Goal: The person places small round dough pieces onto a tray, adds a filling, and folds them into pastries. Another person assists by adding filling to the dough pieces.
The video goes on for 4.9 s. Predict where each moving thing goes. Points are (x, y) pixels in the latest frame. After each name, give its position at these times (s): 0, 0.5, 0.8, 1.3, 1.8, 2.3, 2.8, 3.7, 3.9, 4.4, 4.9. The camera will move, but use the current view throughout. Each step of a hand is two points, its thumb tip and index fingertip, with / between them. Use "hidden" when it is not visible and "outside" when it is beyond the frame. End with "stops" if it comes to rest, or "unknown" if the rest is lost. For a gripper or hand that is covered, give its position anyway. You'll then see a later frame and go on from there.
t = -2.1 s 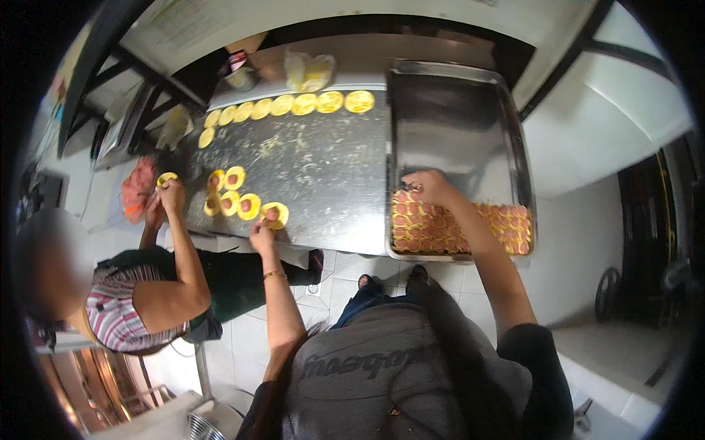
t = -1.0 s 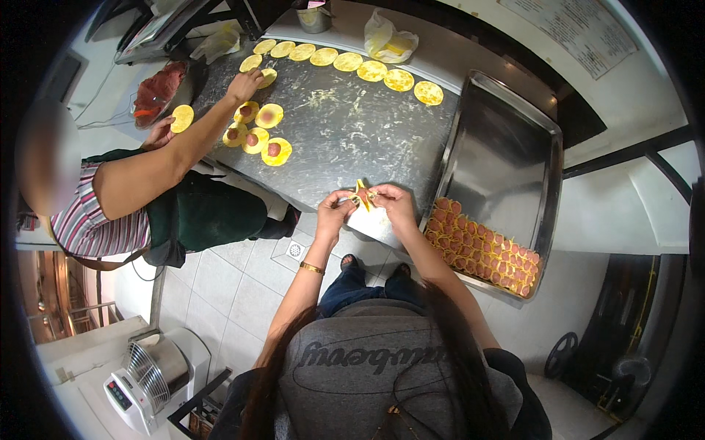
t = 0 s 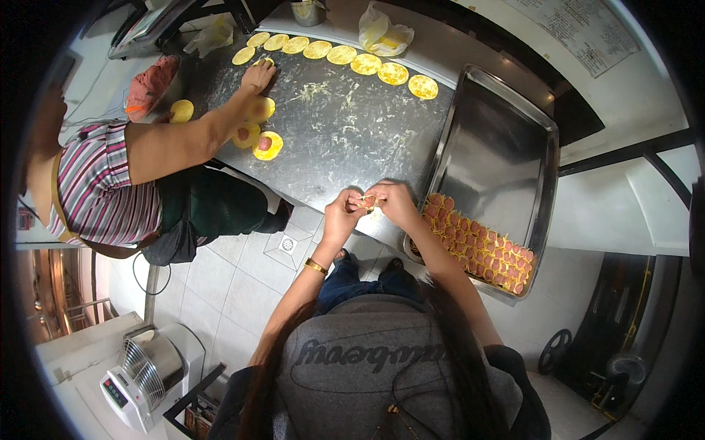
yellow dough round with meat filling: (369, 201) (372, 202) (372, 200) (373, 202) (373, 201) (375, 199) (377, 195) (463, 209) stops
yellow dough round with meat filling: (267, 145) (267, 145) (267, 145) (267, 145) (267, 145) (267, 145) (267, 145) (297, 160) (312, 171) (328, 181) (321, 179)
left hand: (366, 208)/(360, 197) (370, 207)/(361, 200) (373, 207)/(363, 198) (372, 210)/(364, 201) (370, 206)/(366, 197) (371, 206)/(367, 195) (299, 176)/(296, 174) (278, 166)/(271, 170) (284, 173)/(279, 177) (291, 181)/(280, 177) (287, 177)/(287, 177)
right hand: (375, 202)/(368, 191) (381, 201)/(374, 193) (379, 199)/(372, 191) (375, 202)/(370, 193) (381, 202)/(374, 192) (389, 203)/(383, 188) (381, 203)/(375, 189) (461, 212)/(452, 198) (460, 210)/(449, 197) (458, 215)/(444, 196) (456, 208)/(444, 194)

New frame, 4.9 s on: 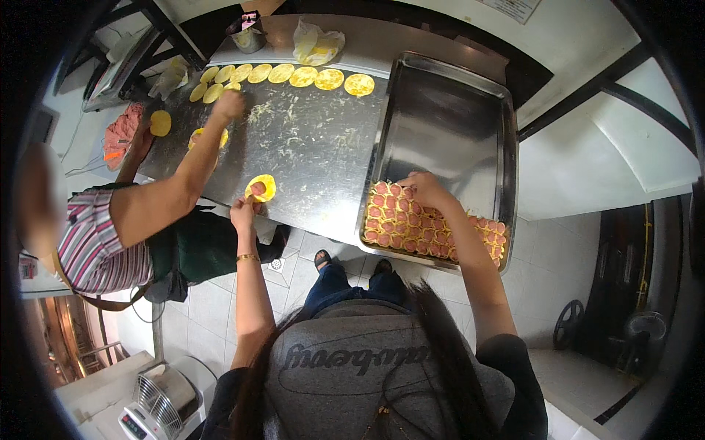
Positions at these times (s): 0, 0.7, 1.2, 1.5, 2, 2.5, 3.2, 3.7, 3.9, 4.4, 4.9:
yellow dough round with meat filling: (260, 189) (259, 188) (261, 188) (260, 189) (271, 184) (286, 194) (283, 191) (295, 203) stops
left hand: (249, 196)/(250, 196) (259, 197)/(259, 196) (259, 195)/(259, 195) (253, 193)/(253, 194) (262, 187)/(267, 183) (288, 201)/(289, 192) (285, 206)/(284, 197) (307, 214)/(297, 206) (308, 217)/(300, 206) (310, 217)/(299, 212) (309, 219)/(300, 213)
right hand: (412, 195)/(397, 183) (424, 197)/(409, 188) (429, 197)/(420, 192) (423, 198)/(412, 192) (305, 186)/(306, 178) (308, 199)/(303, 191) (309, 201)/(306, 189) (317, 206)/(308, 197) (319, 203)/(310, 196) (309, 208)/(306, 205) (305, 210)/(300, 205)

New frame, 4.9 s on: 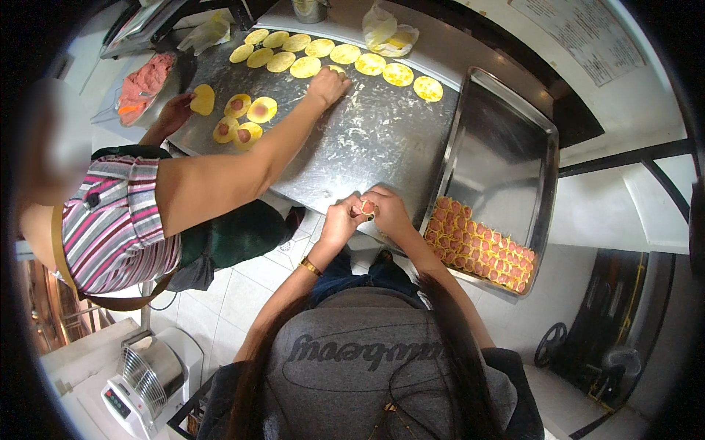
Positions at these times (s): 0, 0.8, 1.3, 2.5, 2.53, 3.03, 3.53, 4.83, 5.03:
yellow dough round with meat filling: (367, 207) (366, 209) (367, 208) (504, 212) (502, 210) (475, 211) (479, 218) stops
yellow dough round with meat filling: (247, 135) (247, 135) (247, 135) (239, 141) (233, 141) (306, 159) (380, 193) (371, 206) (373, 202)
left hand: (368, 216)/(360, 209) (363, 214)/(356, 208) (365, 215)/(357, 208) (224, 146)/(229, 155) (224, 145)/(230, 150) (270, 165)/(280, 157) (334, 187)/(345, 184) (357, 193)/(360, 184) (357, 196)/(364, 187)
right hand: (368, 207)/(362, 201) (371, 207)/(367, 201) (373, 209)/(366, 202) (500, 221)/(505, 207) (498, 219)/(503, 205) (472, 213)/(466, 204) (474, 219)/(467, 208) (382, 210)/(385, 207) (385, 207)/(384, 200)

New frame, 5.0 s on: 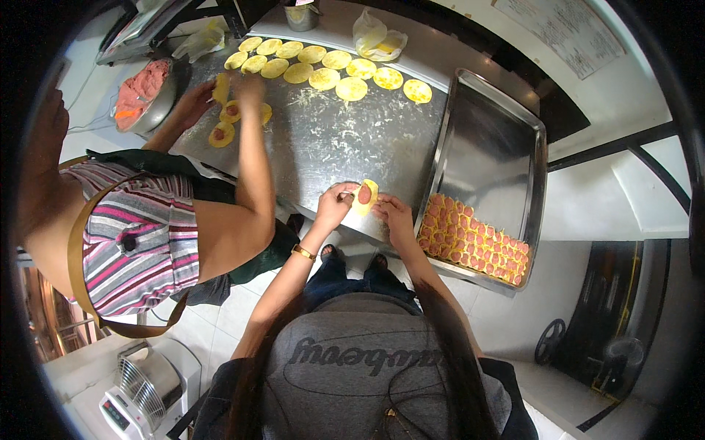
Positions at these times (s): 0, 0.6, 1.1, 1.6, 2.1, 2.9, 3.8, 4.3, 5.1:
yellow dough round with meat filling: (366, 195) (363, 195) (372, 200) (378, 206) (382, 204) (376, 204) (377, 202) (380, 208) (489, 211)
left hand: (349, 196)/(356, 186) (355, 196)/(353, 193) (360, 205)/(360, 198) (374, 214)/(369, 203) (375, 210)/(369, 203) (374, 210)/(365, 206) (370, 211)/(362, 208) (248, 162)/(244, 168) (218, 139)/(222, 138)
right hand: (376, 205)/(376, 199) (371, 204)/(373, 194) (378, 210)/(379, 195) (382, 205)/(378, 199) (385, 205)/(379, 197) (383, 203)/(376, 196) (383, 205)/(374, 193) (388, 215)/(378, 203) (491, 217)/(486, 204)

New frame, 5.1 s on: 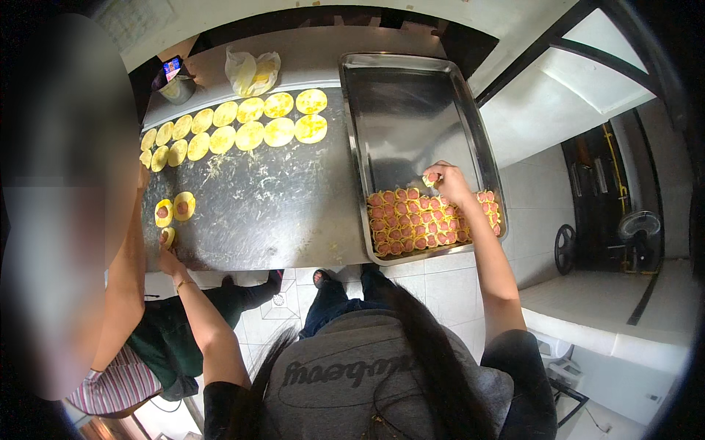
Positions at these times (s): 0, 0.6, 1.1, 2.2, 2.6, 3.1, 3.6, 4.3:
yellow dough round with meat filling: (431, 178) (423, 194) stops
yellow dough round with meat filling: (166, 236) (229, 229) (285, 226) (303, 227) (299, 222) (309, 230) (316, 235) (317, 235)
left hand: (163, 240)/(166, 237) (219, 242)/(220, 235) (269, 236)/(271, 223) (301, 234)/(297, 222) (298, 231)/(291, 226) (315, 239)/(310, 237) (323, 237)/(313, 233) (323, 238)/(312, 234)
right hand: (438, 182)/(426, 172) (431, 197)/(413, 184) (426, 190)/(413, 183) (315, 227)/(310, 215) (315, 227)/(310, 216) (317, 230)/(315, 223) (322, 231)/(319, 227) (328, 229)/(319, 225)

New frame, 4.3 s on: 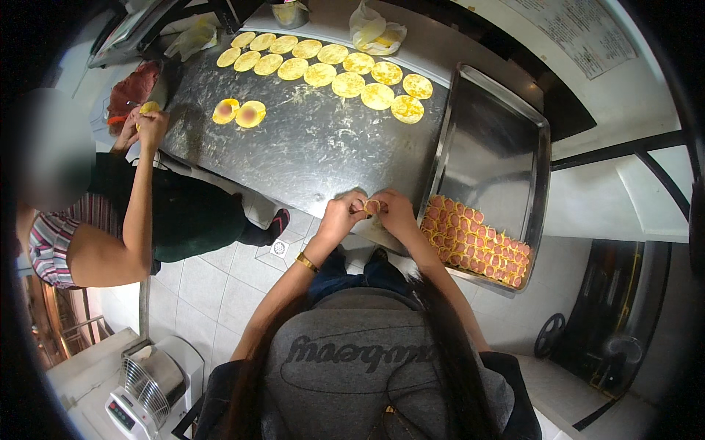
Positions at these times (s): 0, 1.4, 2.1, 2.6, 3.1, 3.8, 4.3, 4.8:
yellow dough round with meat filling: (372, 206) (373, 205) (376, 199) (374, 201) (495, 212) (477, 219) (469, 216) (468, 215)
yellow dough round with meat filling: (250, 113) (250, 113) (250, 113) (250, 113) (247, 115) (270, 147) (285, 161) (284, 162)
left hand: (370, 212)/(362, 204) (369, 213)/(366, 201) (370, 208)/(367, 199) (285, 150)/(285, 151) (243, 125)/(233, 129) (262, 155)/(253, 161) (273, 171)/(268, 172) (273, 172)/(269, 174)
right hand: (378, 207)/(372, 198) (383, 210)/(378, 199) (385, 205)/(377, 187) (377, 206)/(374, 192) (495, 215)/(497, 202) (480, 221)/(473, 212) (473, 216)/(462, 205) (475, 216)/(466, 207)

